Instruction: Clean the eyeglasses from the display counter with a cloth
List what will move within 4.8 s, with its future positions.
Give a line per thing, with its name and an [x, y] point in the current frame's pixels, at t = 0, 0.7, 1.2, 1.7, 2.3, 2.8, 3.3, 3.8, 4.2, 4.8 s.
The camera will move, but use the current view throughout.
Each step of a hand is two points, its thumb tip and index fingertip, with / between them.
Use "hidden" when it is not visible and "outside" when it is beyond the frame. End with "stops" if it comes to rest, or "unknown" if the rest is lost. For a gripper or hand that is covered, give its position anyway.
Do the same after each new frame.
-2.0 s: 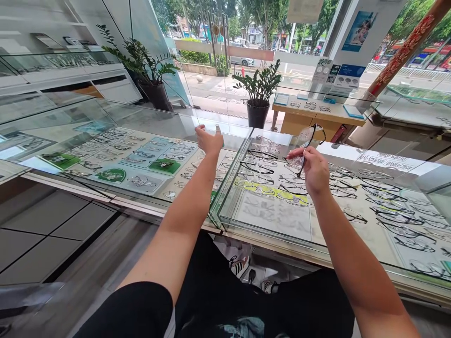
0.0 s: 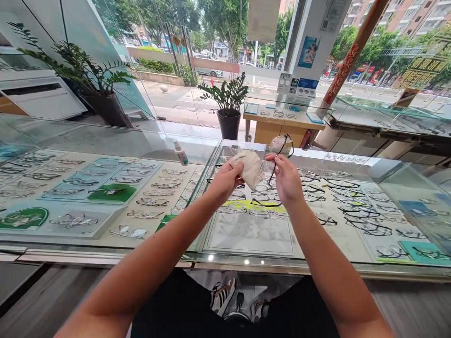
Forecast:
black half-rim eyeglasses: [276, 158] [267, 163] [264, 162] [257, 164] [257, 165] [250, 160] [256, 165] stops
beige cleaning cloth: [249, 168] [250, 170] [252, 178] [251, 184] [249, 179] [240, 174] [248, 182] stops
left hand: [250, 163]/[246, 161] [245, 168]/[243, 168] [254, 175]/[246, 167] [254, 173]/[257, 187] [260, 181]/[259, 177] [250, 166]/[248, 174] [254, 175]/[258, 183] [260, 187]/[259, 186] [257, 182]/[260, 189] [261, 188]/[261, 184]
right hand: [275, 159]/[269, 161] [266, 162]/[259, 162] [261, 163]/[252, 166] [257, 166]/[248, 169] [257, 166]/[257, 172] [247, 177]/[243, 167] [257, 165]/[250, 171] [258, 165]/[252, 171] stops

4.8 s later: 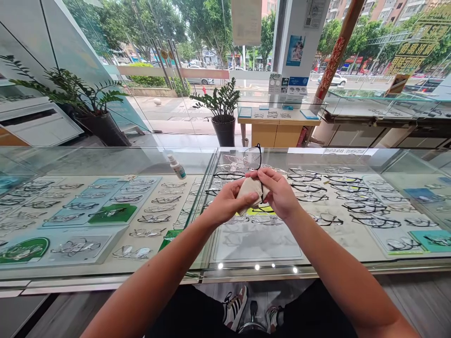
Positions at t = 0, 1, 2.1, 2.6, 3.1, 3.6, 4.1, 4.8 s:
black half-rim eyeglasses: [255, 171] [249, 171] [255, 170] [250, 167] [250, 169] [252, 172] [256, 174] [248, 182]
beige cleaning cloth: [249, 192] [240, 189] [249, 192] [239, 183] [236, 182] [242, 192] [239, 177] [237, 178]
left hand: [260, 195]/[261, 190] [247, 175]/[246, 190] [261, 195]/[259, 190] [250, 178]/[247, 183] [250, 179]/[242, 186] [247, 175]/[254, 187] [233, 160]/[243, 169] [236, 168]/[242, 172]
right hand: [257, 170]/[251, 178] [249, 179]/[239, 180] [257, 170]/[250, 178] [260, 171]/[257, 171] [252, 174]/[251, 185] [250, 177]/[246, 178] [259, 170]/[254, 177] [245, 184]/[244, 194]

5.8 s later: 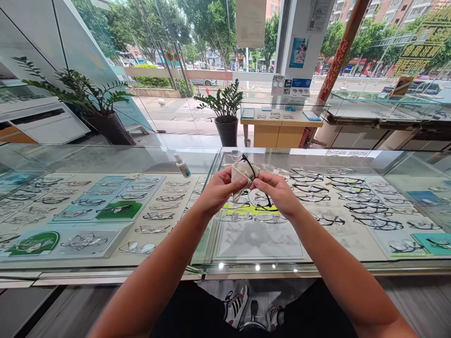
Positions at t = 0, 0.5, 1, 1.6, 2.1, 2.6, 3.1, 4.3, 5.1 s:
black half-rim eyeglasses: [254, 182] [250, 183] [251, 184] [256, 183] [252, 183] [252, 183] [250, 183] [286, 163] [278, 148]
beige cleaning cloth: [242, 174] [239, 180] [240, 178] [243, 173] [239, 178] [241, 180] [237, 178] [256, 152] [241, 135]
left hand: [249, 179]/[250, 177] [250, 174]/[244, 183] [237, 164]/[241, 179] [248, 178]/[250, 173] [251, 179]/[244, 176] [238, 166]/[241, 180] [251, 178]/[242, 180] [275, 172]/[278, 133] [268, 156]/[264, 116]
right hand: [253, 180]/[252, 191] [247, 188]/[247, 199] [247, 186]/[247, 198] [255, 181]/[256, 192] [248, 185]/[249, 198] [250, 183]/[251, 199] [248, 186]/[249, 201] [290, 163]/[287, 176] [306, 139]/[301, 143]

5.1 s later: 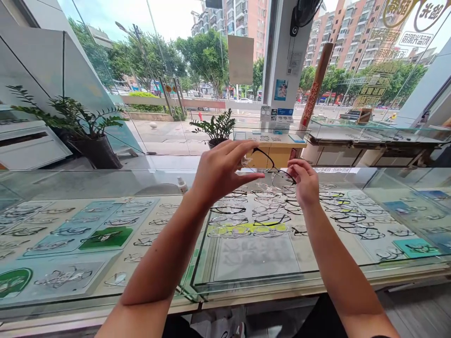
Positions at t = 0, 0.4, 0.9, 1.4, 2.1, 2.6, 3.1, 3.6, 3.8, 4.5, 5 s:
black half-rim eyeglasses: [272, 169] [254, 139] [256, 138] [256, 136] [258, 133] [258, 133] [258, 132] [260, 133] stops
beige cleaning cloth: [244, 161] [201, 147] [213, 150] [212, 149] [210, 149] [211, 149] [209, 149] [212, 151] [213, 151] stops
left hand: [265, 176]/[260, 146] [243, 154]/[218, 123] [250, 154]/[223, 133] [250, 154]/[226, 131] [244, 147]/[225, 125] [244, 146]/[225, 127] [242, 144]/[224, 125] [244, 147]/[226, 127] [244, 147]/[227, 127] stops
right hand: [293, 162]/[289, 164] [316, 130]/[309, 139] [271, 159]/[283, 131] [273, 156]/[284, 130] [276, 154]/[287, 129] [276, 149]/[283, 127] [278, 147]/[286, 126] [278, 148]/[285, 126] [278, 148]/[285, 127] [278, 149]/[283, 130] [277, 148]/[282, 132]

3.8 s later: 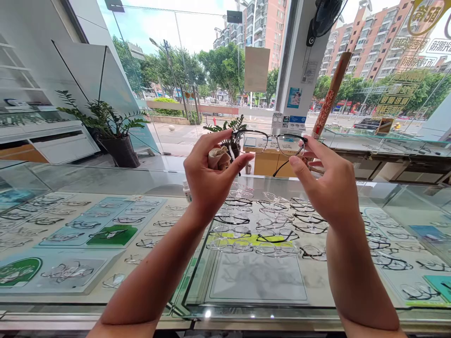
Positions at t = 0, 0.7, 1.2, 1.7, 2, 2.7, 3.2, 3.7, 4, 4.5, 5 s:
right hand: [291, 159]/[299, 135] [291, 159]/[297, 138] [289, 158]/[295, 140] [292, 158]/[296, 136] [292, 158]/[296, 135] [289, 159]/[289, 141] [289, 158]/[290, 140] [291, 158]/[295, 134] stops

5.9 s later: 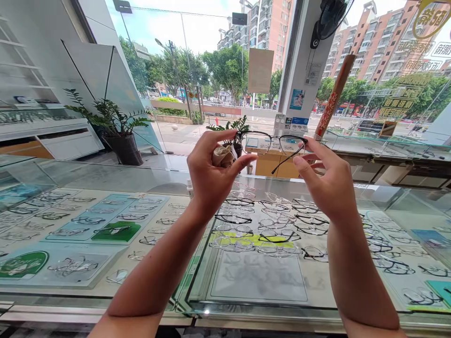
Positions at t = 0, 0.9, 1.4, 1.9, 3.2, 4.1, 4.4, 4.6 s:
black half-rim eyeglasses: [275, 143] [271, 137] [265, 138] [268, 143] [271, 147] [275, 149] [278, 153] [281, 157]
beige cleaning cloth: [223, 156] [227, 157] [223, 158] [223, 161] [232, 161] [234, 160] [240, 164] [244, 167]
left hand: [257, 155]/[238, 137] [256, 154]/[237, 128] [255, 153]/[228, 123] [257, 160]/[228, 126] [263, 159]/[238, 129] [265, 162]/[239, 125] unknown
right hand: [295, 158]/[298, 137] [294, 157]/[308, 126] [289, 162]/[300, 129] [330, 142]/[313, 158] [320, 148]/[309, 143] [324, 149]/[304, 134] [318, 151]/[304, 141] [294, 161]/[289, 159]

